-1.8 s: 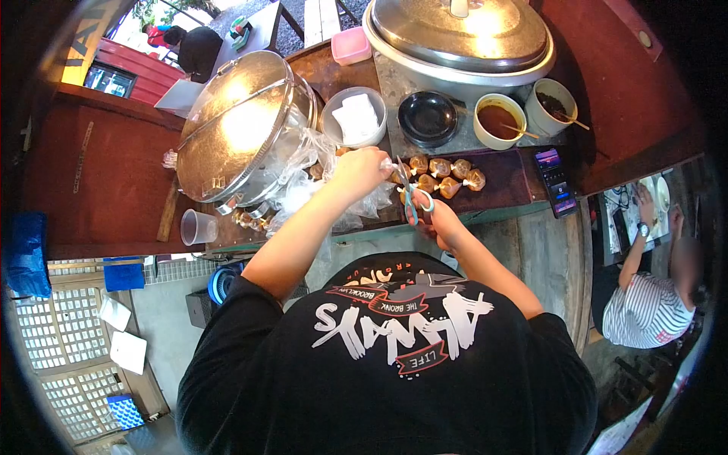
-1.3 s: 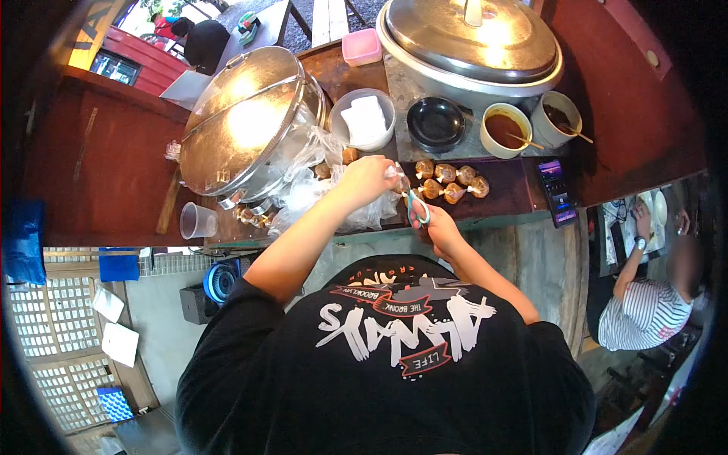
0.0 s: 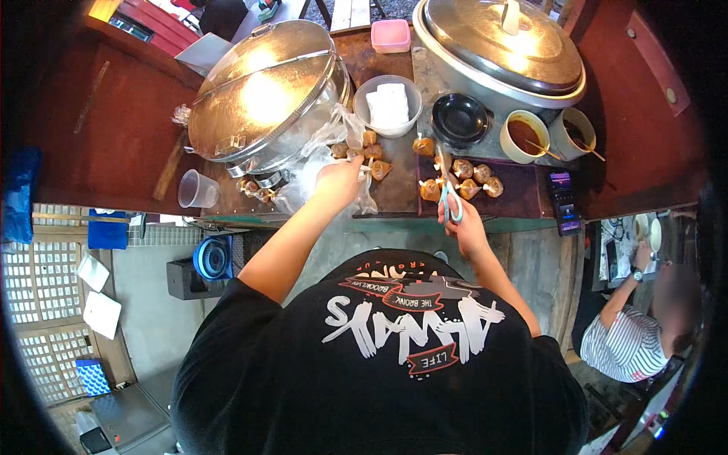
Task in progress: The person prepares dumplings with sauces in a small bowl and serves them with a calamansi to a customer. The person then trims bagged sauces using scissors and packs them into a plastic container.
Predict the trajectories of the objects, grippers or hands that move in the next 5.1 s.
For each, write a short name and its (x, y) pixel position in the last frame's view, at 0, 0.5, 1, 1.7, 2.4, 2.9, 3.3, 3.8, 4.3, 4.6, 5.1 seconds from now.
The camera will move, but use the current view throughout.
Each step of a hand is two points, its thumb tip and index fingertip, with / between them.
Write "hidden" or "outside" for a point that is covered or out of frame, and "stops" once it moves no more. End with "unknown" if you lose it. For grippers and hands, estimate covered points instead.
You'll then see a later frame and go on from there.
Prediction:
blue-handled scissors: (448, 188) (438, 204) (419, 197) (430, 187) (432, 195) (415, 218) (403, 206) (405, 203) (409, 206) (402, 206) (389, 211)
bunch of clear plastic scraps: (357, 198) (379, 198) (380, 201) (374, 200) (361, 199) (355, 223) (353, 224) (368, 223) (348, 268) (344, 270) (330, 247)
small bag of brown sauce: (380, 169) (419, 172) (420, 175) (414, 177) stops
small bag of brown sauce: hidden hidden hidden hidden (378, 165) (396, 183) stops
left hand: (363, 178)/(358, 166) (403, 170)/(400, 163) (402, 174)/(399, 170) (389, 164)/(379, 158) (376, 175)/(369, 171) (379, 196)/(376, 192) (379, 199)/(379, 194) (373, 195)/(369, 196) (376, 254)/(372, 250) (357, 246)/(363, 258) (351, 204)/(340, 201)
right hand: (450, 196)/(441, 210) (444, 211)/(436, 229) (422, 200)/(416, 224) (428, 195)/(425, 210) (432, 206)/(428, 215) (418, 227)/(420, 239) (402, 214)/(410, 228) (405, 213)/(413, 225) (411, 219)/(417, 230) (403, 217)/(410, 228) (388, 219)/(401, 231)

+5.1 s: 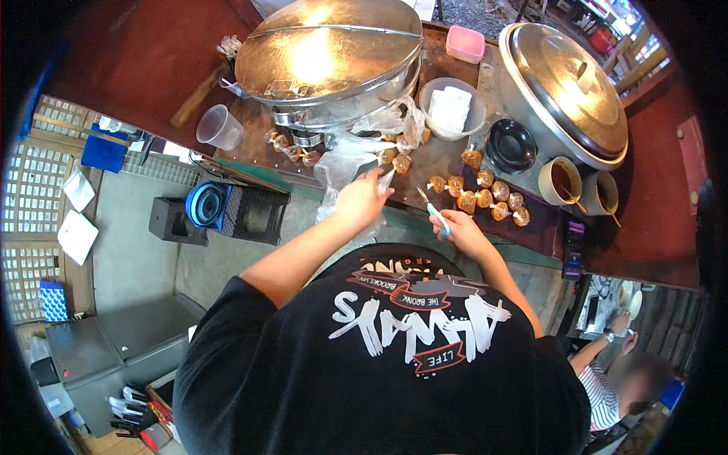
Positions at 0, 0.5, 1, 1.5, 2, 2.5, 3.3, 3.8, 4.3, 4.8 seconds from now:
blue-handled scissors: (431, 209) (421, 204) (411, 203) (441, 201) (502, 223) (500, 221) (461, 211) (433, 209) (460, 200) (478, 203)
bunch of clear plastic scraps: (358, 227) (342, 206) (339, 208) (338, 203) (397, 169) (358, 131) (379, 180) (345, 181) (406, 186) (438, 198)
small bag of brown sauce: (402, 164) (404, 172) (401, 175) (401, 174) (457, 162) stops
small bag of brown sauce: hidden hidden hidden hidden hidden hidden (421, 171) (417, 173) (450, 155) (479, 173)
left hand: (393, 191)/(382, 184) (389, 185)/(390, 184) (387, 193)/(390, 191) (402, 190)/(389, 178) (460, 170)/(450, 155) (416, 130)/(414, 124) (419, 169)/(403, 159) (400, 175)/(395, 170) (441, 164)/(443, 154) (478, 176)/(473, 170)
right hand: (430, 217)/(435, 232) (421, 210)/(428, 222) (411, 211)/(420, 222) (439, 214)/(444, 223) (499, 233)/(496, 239) (496, 233)/(492, 242) (464, 218)/(458, 235) (435, 216)/(431, 231) (466, 207)/(455, 223) (475, 216)/(470, 222)

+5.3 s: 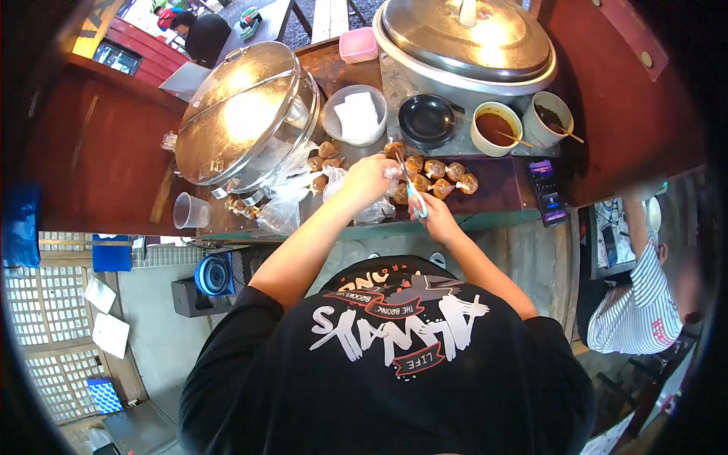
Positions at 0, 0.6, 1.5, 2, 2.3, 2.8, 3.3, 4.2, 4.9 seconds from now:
blue-handled scissors: (412, 189) (429, 192) (454, 221) (398, 213) (368, 207) (365, 197) (384, 193) (470, 200) (427, 198)
bunch of clear plastic scraps: (366, 205) (314, 212) (304, 198) (325, 212) (324, 213) (329, 216) (343, 229) (368, 245) (353, 245)
small bag of brown sauce: hidden hidden (335, 161) (361, 173) stops
left hand: (395, 173)/(396, 172) (315, 191)/(310, 184) (336, 164)/(325, 160) (347, 187)/(341, 181) (341, 186)/(338, 186) (347, 188)/(345, 186) (329, 227)/(330, 224) (353, 236)/(357, 238) (334, 240)/(339, 242)
right hand: (411, 199)/(407, 205) (425, 202)/(421, 209) (450, 234)/(447, 239) (399, 220)/(402, 234) (367, 212)/(379, 229) (361, 201)/(372, 213) (384, 203)/(391, 215) (464, 207)/(468, 219) (420, 204)/(430, 217)

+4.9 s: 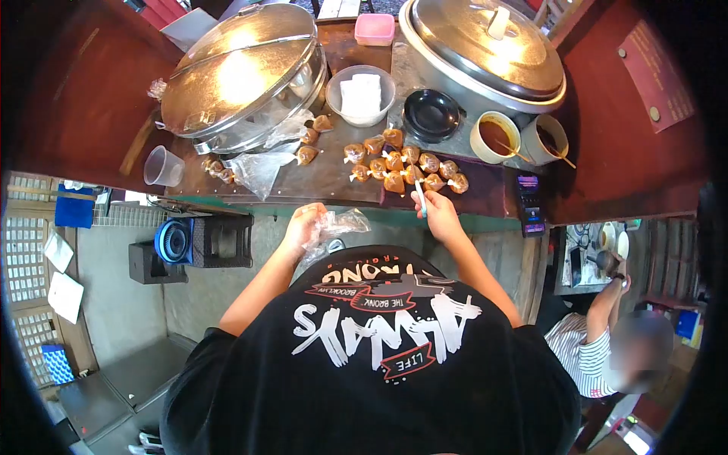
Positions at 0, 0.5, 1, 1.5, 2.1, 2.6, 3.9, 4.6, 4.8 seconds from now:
blue-handled scissors: (420, 190) (397, 187) (371, 171) (348, 181) (324, 201) (318, 191) (358, 187) (323, 195) (315, 195)
bunch of clear plastic scraps: (338, 225) (322, 223) (306, 221) (248, 176) (241, 213) (245, 211) (248, 191) (246, 210) (241, 215)
small bag of brown sauce: (306, 155) (306, 155) (306, 155) (304, 156) (316, 169) stops
small bag of brown sauce: (308, 135) (308, 135) (308, 135) (308, 135) (308, 135) (308, 135) (309, 136) (300, 160) (297, 162)
left hand: (319, 217)/(323, 220) (302, 216)/(307, 218) (284, 210)/(289, 214) (288, 162)/(284, 157) (298, 184)/(293, 181) (299, 180)/(298, 185) (290, 166)/(286, 156) (292, 182)/(285, 176) (285, 184)/(278, 179)
right hand: (413, 194)/(419, 209) (391, 194)/(393, 209) (369, 170)/(362, 186) (346, 189)/(348, 205) (324, 206)/(334, 221) (315, 198)/(326, 209) (354, 197)/(360, 208) (323, 204)/(335, 215) (313, 202)/(328, 213)

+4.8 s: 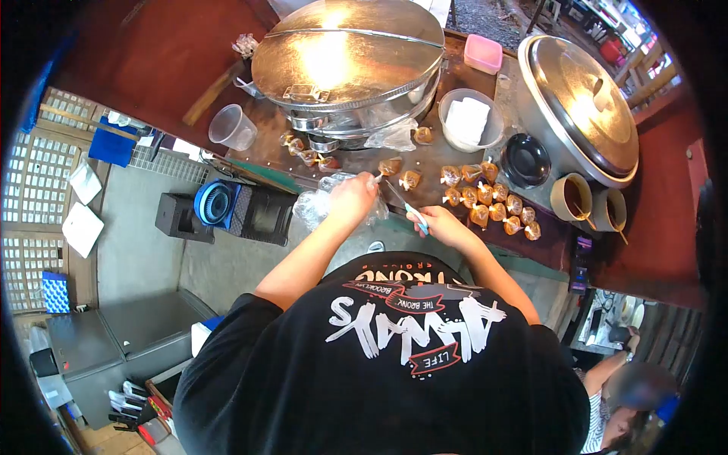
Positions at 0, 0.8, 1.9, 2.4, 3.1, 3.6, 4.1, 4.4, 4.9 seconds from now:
blue-handled scissors: (408, 208) (393, 193) (506, 229) (468, 213) (448, 185) (445, 182) (464, 201) (487, 199) (556, 238)
bunch of clear plastic scraps: (321, 205) (321, 205) (382, 159) (363, 180) (369, 177) (372, 172) (403, 193) (392, 211) (419, 236)
small bag of brown sauce: (423, 135) (423, 135) (449, 161) (444, 161) stops
left hand: (377, 187)/(370, 179) (373, 189)/(368, 187) (437, 161)/(433, 159) (424, 163)/(416, 149) (424, 167)/(424, 165) (426, 166)/(423, 163) (404, 182)/(405, 185) (381, 214)/(381, 208) (408, 235)/(422, 218)
right hand: (407, 215)/(415, 229) (394, 206)/(406, 217) (492, 237)/(488, 247) (457, 217)/(457, 233) (438, 184)/(439, 204) (436, 186)/(437, 201) (459, 221)/(462, 226) (490, 220)/(491, 218) (552, 250)/(559, 253)

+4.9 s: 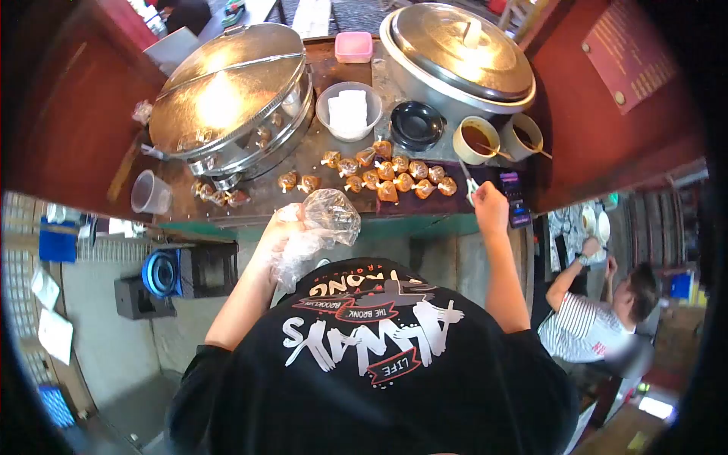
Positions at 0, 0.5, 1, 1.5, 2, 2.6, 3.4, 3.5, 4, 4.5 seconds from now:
bunch of clear plastic scraps: (318, 227) (361, 303) (341, 445) outside outside outside outside outside (376, 454) hidden
left hand: (306, 229)/(318, 211) (360, 301)/(354, 299) outside outside outside (372, 453)/(376, 451) (378, 452)/(375, 454) (377, 454)/outside (381, 454)/(382, 453) outside
right hand: (473, 195)/(481, 195) (428, 234)/(420, 203) (342, 439)/(321, 433) outside (330, 447)/(331, 446) (333, 429)/(333, 428) (330, 432)/(331, 431) (331, 431)/(331, 431) (331, 433)/(330, 433) (342, 443)/(340, 438)

